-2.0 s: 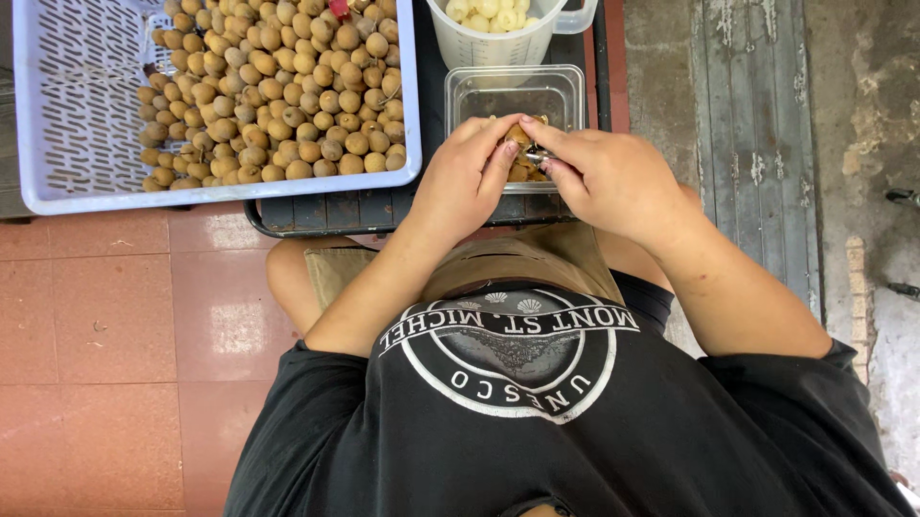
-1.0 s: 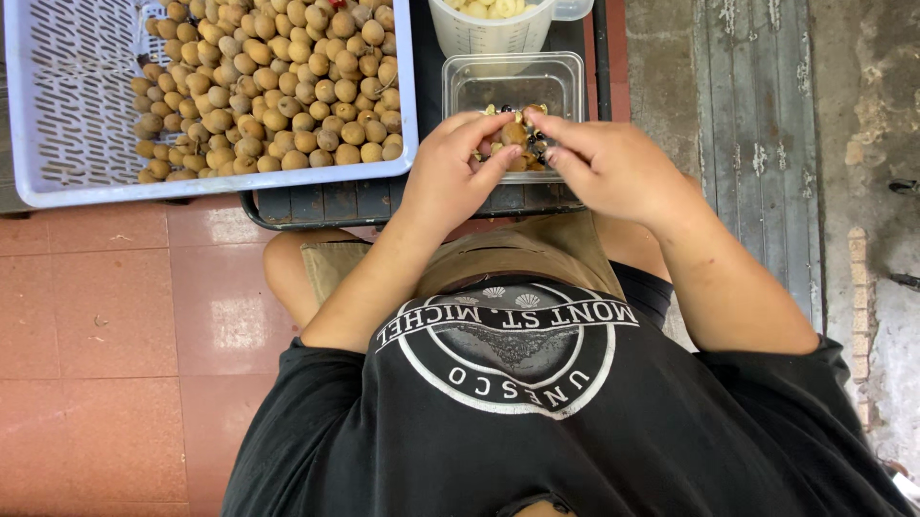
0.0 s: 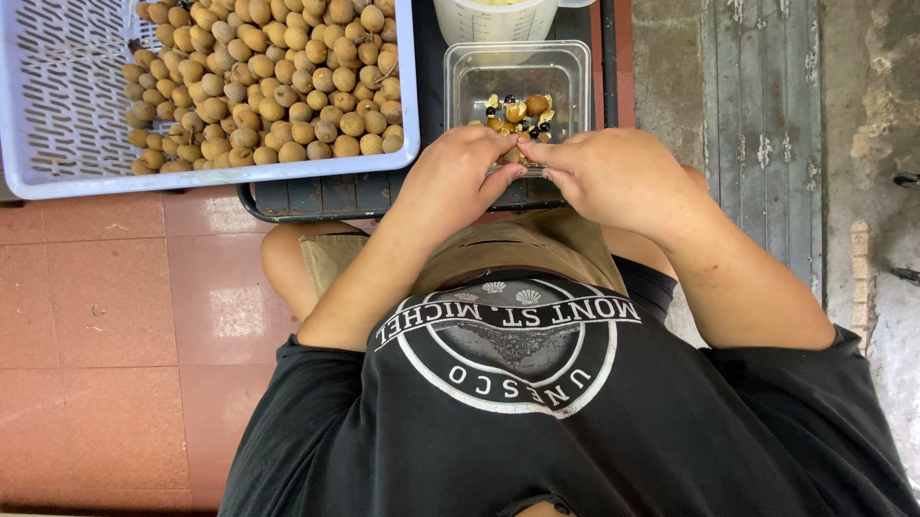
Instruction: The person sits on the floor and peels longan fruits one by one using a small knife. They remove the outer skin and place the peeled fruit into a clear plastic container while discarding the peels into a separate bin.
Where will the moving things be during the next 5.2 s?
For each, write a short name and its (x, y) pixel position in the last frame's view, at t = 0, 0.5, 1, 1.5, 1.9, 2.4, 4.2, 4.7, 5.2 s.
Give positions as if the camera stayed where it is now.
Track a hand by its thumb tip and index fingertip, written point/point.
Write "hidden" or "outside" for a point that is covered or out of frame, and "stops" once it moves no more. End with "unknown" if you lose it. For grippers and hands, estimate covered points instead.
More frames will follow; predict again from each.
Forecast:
small metal knife: hidden hidden hidden (545, 137) (539, 138) (536, 132) hidden (568, 144) (552, 145)
longan fruit: (515, 151) (511, 145) (517, 135) (513, 126) (523, 134) (518, 132) (496, 130) hidden hidden
left hand: (519, 173)/(516, 140) (514, 163)/(513, 131) (511, 146)/(518, 124) (509, 134)/(515, 101) (511, 138)/(516, 114) (530, 145)/(521, 112) (495, 137)/(522, 121) unknown
right hand: (552, 176)/(521, 146) (546, 163)/(519, 139) (551, 141)/(532, 116) (548, 146)/(534, 101) (549, 147)/(527, 118) (545, 148)/(530, 114) (566, 125)/(548, 83) (560, 156)/(556, 98) (557, 153)/(535, 113)

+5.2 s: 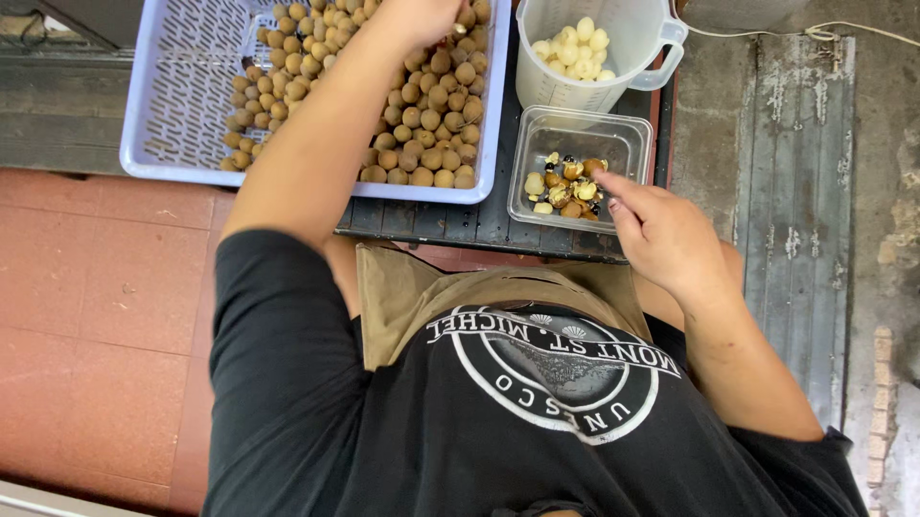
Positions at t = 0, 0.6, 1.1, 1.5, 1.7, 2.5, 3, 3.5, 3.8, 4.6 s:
small metal knife: (609, 198) (615, 185) (605, 198) (597, 201) (597, 200) (600, 196) (596, 179) (588, 194) (605, 176) (584, 178)
longan fruit: hidden (570, 157) (578, 173) (573, 178) (573, 170) (567, 182) (575, 195) (574, 199) (575, 211) (563, 161)
right hand: (613, 206)/(599, 168) (618, 194)/(608, 140) (613, 205)/(591, 159) (607, 208)/(584, 168) (598, 193)/(584, 158) (611, 207)/(610, 160) (605, 187)/(584, 165) (600, 204)/(575, 174) (605, 182)/(595, 160) (592, 197)/(589, 186)

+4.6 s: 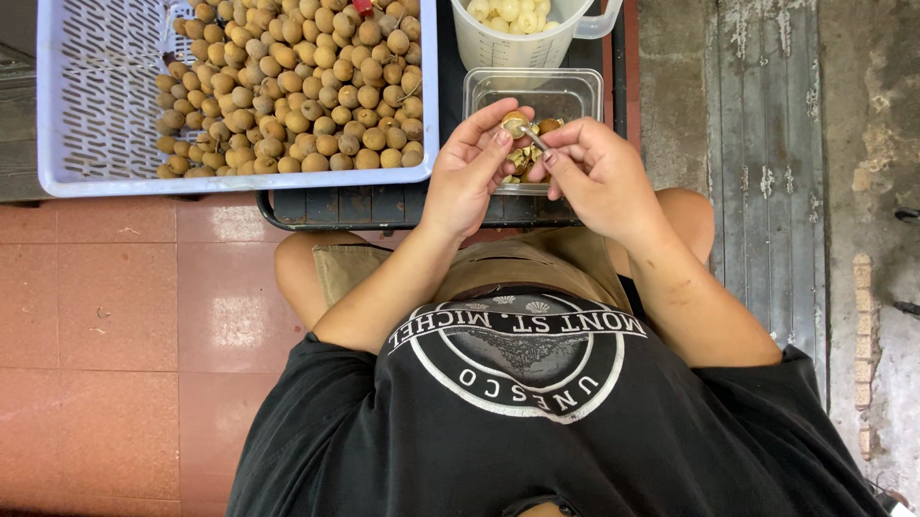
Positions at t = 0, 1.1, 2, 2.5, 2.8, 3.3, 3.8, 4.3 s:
small metal knife: (538, 141) (537, 151) (542, 165) (531, 143) (548, 127) (554, 150) (549, 146) (555, 130)
longan fruit: (515, 125) (520, 146) (528, 150) (512, 138) (521, 131) (533, 140) (531, 137) (522, 127)
left hand: (504, 135)/(510, 104) (519, 109)/(526, 141) (524, 131)/(517, 161) (504, 102)/(522, 156) (515, 115)/(525, 135) (527, 143)/(541, 104) (520, 134)/(531, 117) (509, 121)/(526, 110)
right hand: (549, 159)/(544, 148) (546, 167)/(558, 162) (548, 167)/(548, 172) (534, 141)/(530, 166) (557, 129)/(555, 147) (565, 157)/(545, 120) (560, 151)/(545, 123) (564, 142)/(553, 119)

